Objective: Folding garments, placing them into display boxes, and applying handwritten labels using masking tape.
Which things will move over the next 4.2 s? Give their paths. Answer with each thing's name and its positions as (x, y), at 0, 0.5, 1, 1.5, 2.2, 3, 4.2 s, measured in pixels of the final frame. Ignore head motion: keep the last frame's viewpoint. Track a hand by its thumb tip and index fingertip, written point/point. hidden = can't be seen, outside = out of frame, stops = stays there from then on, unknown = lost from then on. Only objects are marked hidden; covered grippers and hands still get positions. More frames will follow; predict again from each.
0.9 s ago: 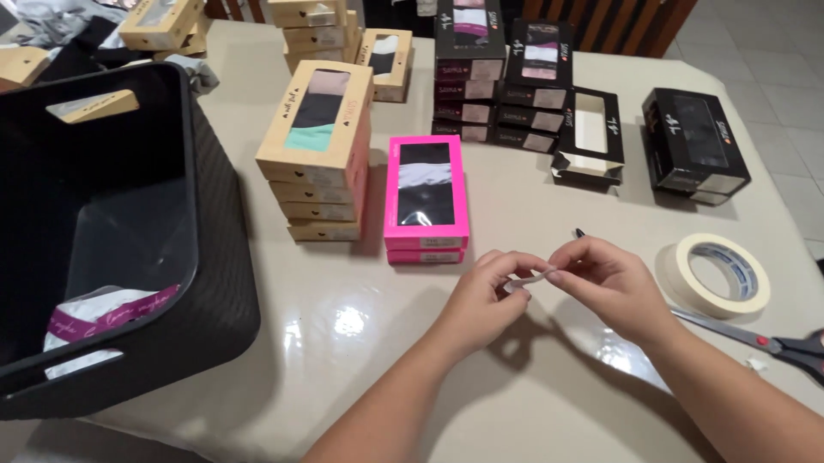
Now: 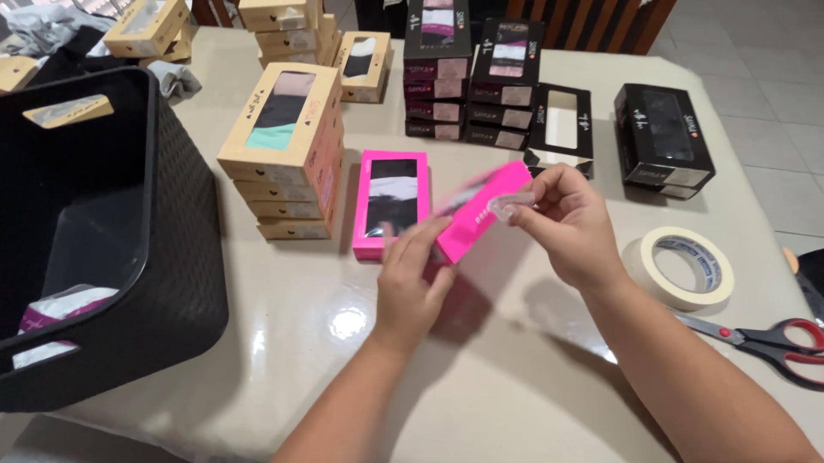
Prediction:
bright pink window box: (479, 212) (496, 221) (498, 227) stops
small translucent label sticker: (510, 205) (478, 243) (481, 247) (484, 249) (487, 244) (481, 249) (480, 252)
left hand: (451, 261)/(450, 222) (486, 281)/(459, 236) (494, 286)/(477, 250) (491, 285)/(473, 260) (489, 284)/(471, 261) stops
right hand: (505, 211)/(529, 200) (486, 241)/(497, 236) (484, 248)/(499, 238) (496, 237)/(507, 239) (507, 227)/(513, 227) (492, 237)/(499, 235) (488, 236)/(499, 233)

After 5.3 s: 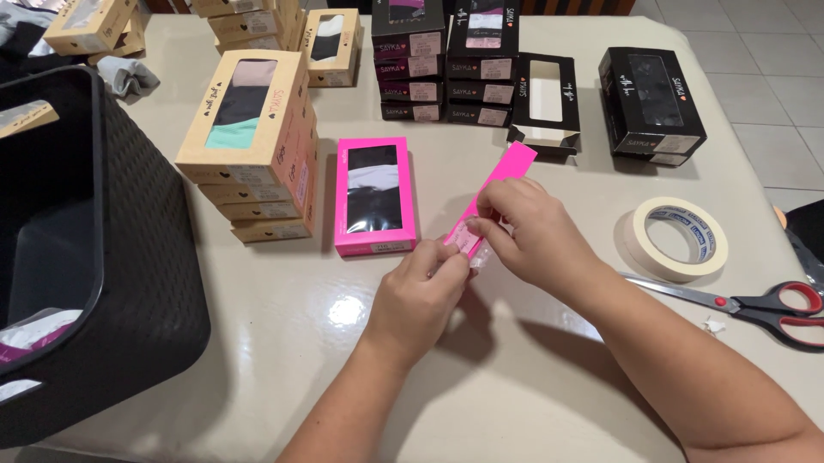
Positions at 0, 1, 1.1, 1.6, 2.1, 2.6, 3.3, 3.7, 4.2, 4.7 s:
small translucent label sticker: (463, 239) (465, 243) (465, 244) (464, 239) (463, 241) (464, 242) (467, 237) (474, 235) (474, 229) (475, 224)
left hand: (462, 268)/(458, 272) (469, 269)/(445, 257) (470, 271)/(443, 252) (468, 272)/(447, 236) (467, 270)/(454, 255) (466, 270)/(457, 259) (470, 264)/(466, 261) (444, 263)/(466, 258) (441, 266)/(466, 258) (434, 289)/(477, 233)
right hand: (477, 222)/(484, 218) (478, 226)/(481, 224) (478, 227)/(481, 229) (481, 227)/(485, 223) (479, 225)/(483, 226) (481, 225)/(483, 224) (480, 219)/(490, 214) (483, 220)/(500, 222) (481, 216)/(496, 219) (485, 211)/(504, 210)

